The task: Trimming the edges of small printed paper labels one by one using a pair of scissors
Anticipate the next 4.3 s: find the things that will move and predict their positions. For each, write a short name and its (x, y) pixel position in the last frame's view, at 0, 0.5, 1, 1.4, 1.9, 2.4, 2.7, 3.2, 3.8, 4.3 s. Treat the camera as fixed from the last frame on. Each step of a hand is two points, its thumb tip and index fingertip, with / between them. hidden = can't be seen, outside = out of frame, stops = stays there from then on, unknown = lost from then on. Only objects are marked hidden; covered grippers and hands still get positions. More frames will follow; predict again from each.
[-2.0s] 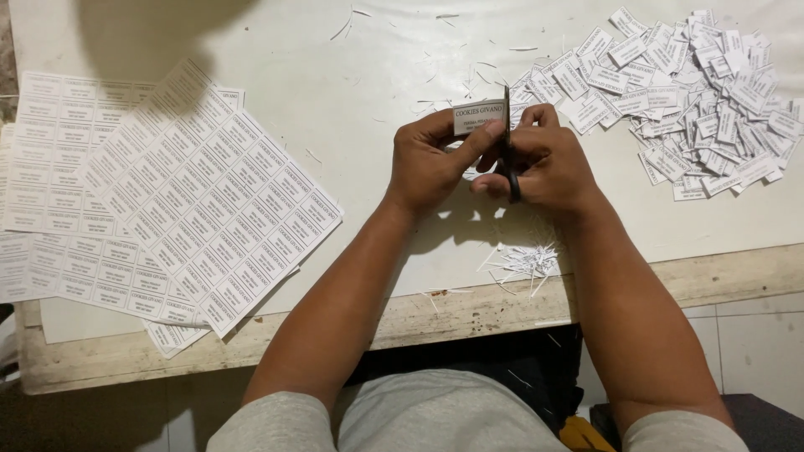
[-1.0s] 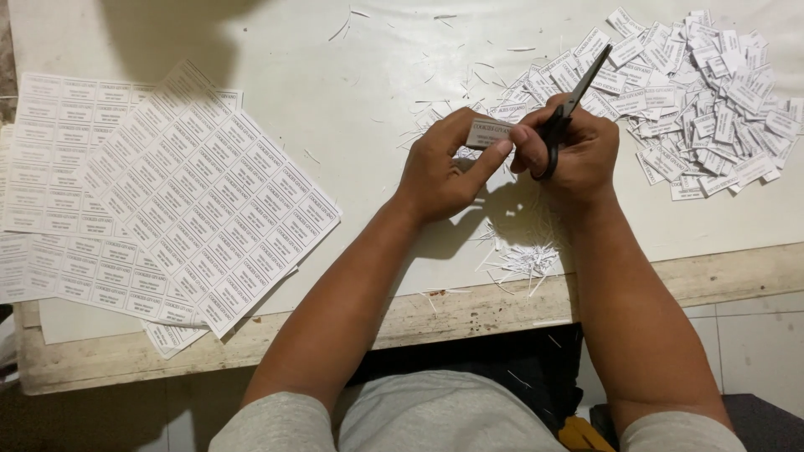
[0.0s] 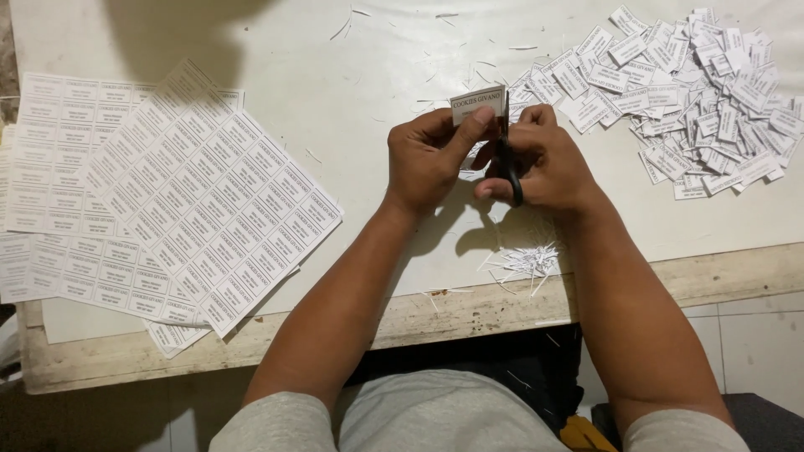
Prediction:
right hand: (472, 198)/(490, 174) (471, 203)/(490, 179) (473, 189)/(497, 173) (474, 199)/(492, 176) (471, 191)/(497, 176) (471, 202)/(491, 179) (474, 190)/(497, 176) (475, 194)/(501, 177) (473, 196)/(497, 176) (478, 182)/(503, 174)

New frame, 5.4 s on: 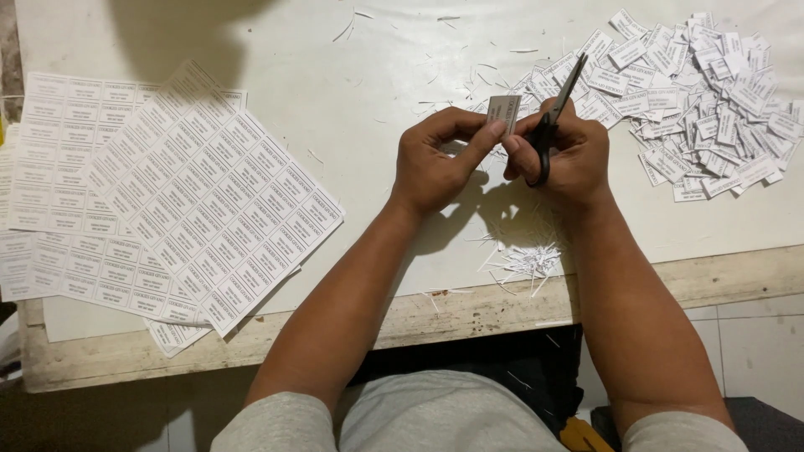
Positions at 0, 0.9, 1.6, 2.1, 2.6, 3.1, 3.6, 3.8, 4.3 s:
black-handled scissors: (554, 118) (501, 143) (507, 143) (512, 143) (502, 148) (501, 147) (504, 144) stops
small printed paper label: (502, 116) (481, 95) (489, 105) (495, 111) (479, 96) (480, 97) (485, 104) (488, 106) (493, 109)
left hand: (499, 127)/(496, 126) (482, 109)/(483, 116) (491, 120)/(487, 128) (495, 124)/(493, 133) (482, 111)/(482, 120) (486, 111)/(486, 120) (488, 117)/(486, 126) (490, 119)/(486, 129) (494, 122)/(491, 132)
right hand: (500, 141)/(508, 141) (480, 191)/(490, 170) (471, 189)/(494, 175) (477, 188)/(501, 175) (476, 201)/(496, 180) (475, 199)/(496, 182) (477, 195)/(502, 180) stops

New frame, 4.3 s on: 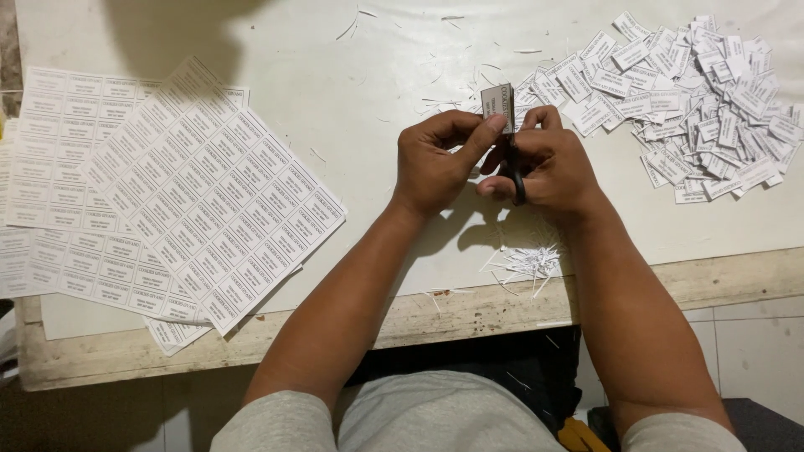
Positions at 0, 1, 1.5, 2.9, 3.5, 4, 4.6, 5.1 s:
black-handled scissors: (513, 143) (561, 115) (684, 71) (593, 89) (544, 116) (545, 122) (505, 150) (504, 147)
small printed paper label: (498, 109) (508, 114) (641, 36) hidden hidden hidden hidden hidden
small printed paper label: hidden hidden (436, 128) (448, 129) (501, 126) (496, 114) (482, 97) (480, 97)
left hand: (499, 122)/(495, 132) (505, 127)/(504, 125) (468, 102)/(470, 91) (448, 134)/(452, 120) (462, 141)/(482, 77) (495, 129)/(492, 125) (487, 114)/(480, 107) (490, 111)/(483, 103)
right hand: (481, 190)/(505, 179) (503, 137)/(513, 142) (642, 54)/(665, 60) (552, 103)/(555, 96) (507, 134)/(516, 132) (503, 148)/(514, 140) (476, 198)/(489, 170) (480, 196)/(493, 173)

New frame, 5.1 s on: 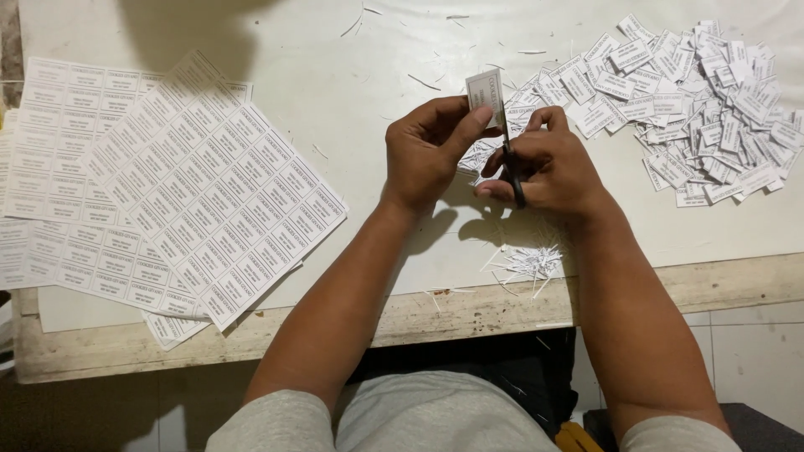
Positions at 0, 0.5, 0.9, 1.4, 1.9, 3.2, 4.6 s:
black-handled scissors: (507, 147) (511, 148) (516, 144) (519, 144) (508, 155) (512, 149) (552, 122)
small printed paper label: (485, 97) (491, 105) (498, 113) (503, 120) (484, 102) (491, 108) (493, 114)
left hand: (495, 111)/(488, 102) (496, 116)/(494, 113) (494, 122)/(490, 121) (499, 130)/(496, 126) (490, 113)/(489, 113) (495, 118)/(491, 121) (496, 121)/(490, 122)
right hand: (482, 196)/(495, 173) (482, 193)/(497, 173) (488, 188)/(502, 171) (492, 177)/(507, 167) (483, 205)/(491, 176) (486, 193)/(499, 174) (503, 154)/(514, 149)

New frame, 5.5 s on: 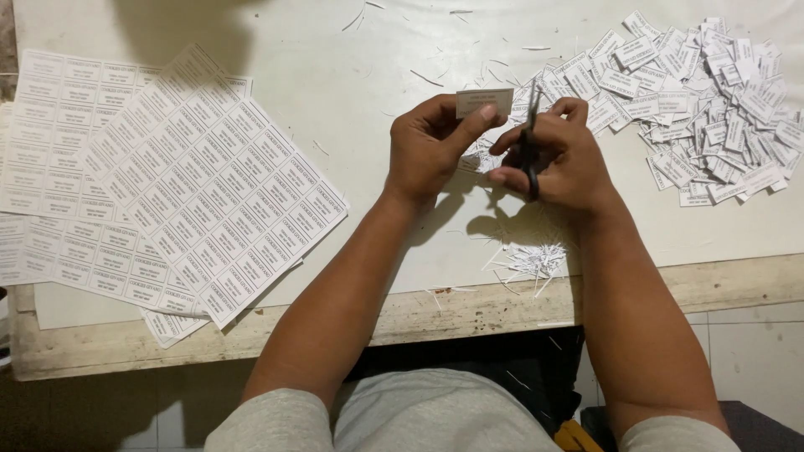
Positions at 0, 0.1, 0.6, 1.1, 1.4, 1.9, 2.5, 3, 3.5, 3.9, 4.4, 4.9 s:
black-handled scissors: (529, 139) (520, 144) (522, 149) (520, 139) (521, 149) (517, 149) (516, 150) (512, 143) (517, 147) (519, 142) (542, 122) (511, 150)
left hand: (496, 110)/(491, 105) (497, 111)/(490, 106) (509, 119)/(497, 116) (498, 111)/(490, 116) (503, 117)/(490, 118) (503, 115)/(491, 115) (500, 114)/(489, 117) (500, 111)/(489, 113) (504, 118)/(493, 120) (509, 122)/(498, 126) (503, 122)/(489, 113) (494, 108)/(489, 100)
right hand: (486, 182)/(496, 150) (482, 191)/(494, 155) (481, 197)/(490, 167) (482, 182)/(505, 171) (482, 197)/(498, 172) (481, 200)/(499, 176) (481, 202)/(497, 177) (481, 190)/(507, 177) (481, 195)/(504, 176) (480, 189)/(505, 171) (495, 159)/(508, 147) (482, 187)/(495, 162)

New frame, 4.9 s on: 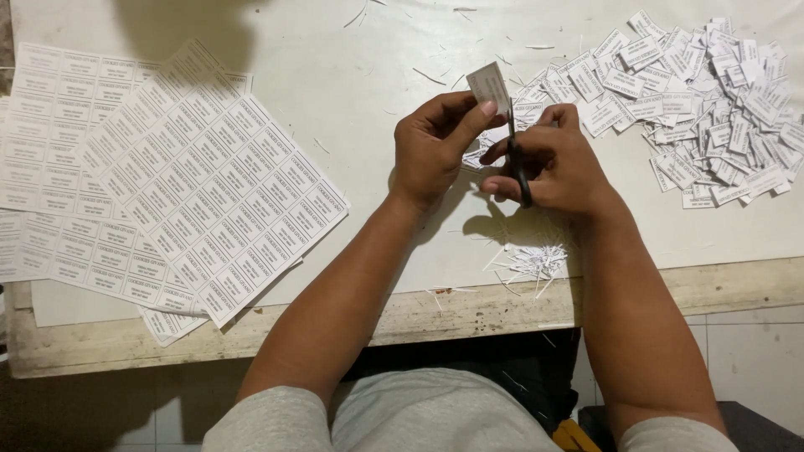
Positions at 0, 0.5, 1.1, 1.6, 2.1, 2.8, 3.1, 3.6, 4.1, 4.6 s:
black-handled scissors: (514, 149) (513, 149) (514, 150) (516, 147) (519, 143) (524, 142) (526, 142) (554, 119) (517, 144) (515, 149)
small printed paper label: (489, 90) (492, 100) (494, 98) (494, 96) (501, 102) (505, 109) (511, 113) (501, 113) (486, 108) (478, 104)
left hand: (497, 108)/(492, 99) (499, 114)/(493, 106) (497, 109)/(495, 115) (499, 105)/(498, 114) (509, 114)/(504, 122) (508, 119)/(503, 122) (514, 125)/(507, 129) (502, 118)/(492, 109) (494, 111)/(491, 102) (494, 107)/(484, 96)
right hand: (484, 187)/(497, 161) (482, 195)/(499, 172) (485, 199)/(503, 176) (487, 192)/(513, 179) (489, 188)/(517, 177) (489, 186)/(517, 176) (490, 183)/(517, 175) (510, 147)/(521, 145) (493, 176)/(505, 158) (490, 187)/(498, 164)

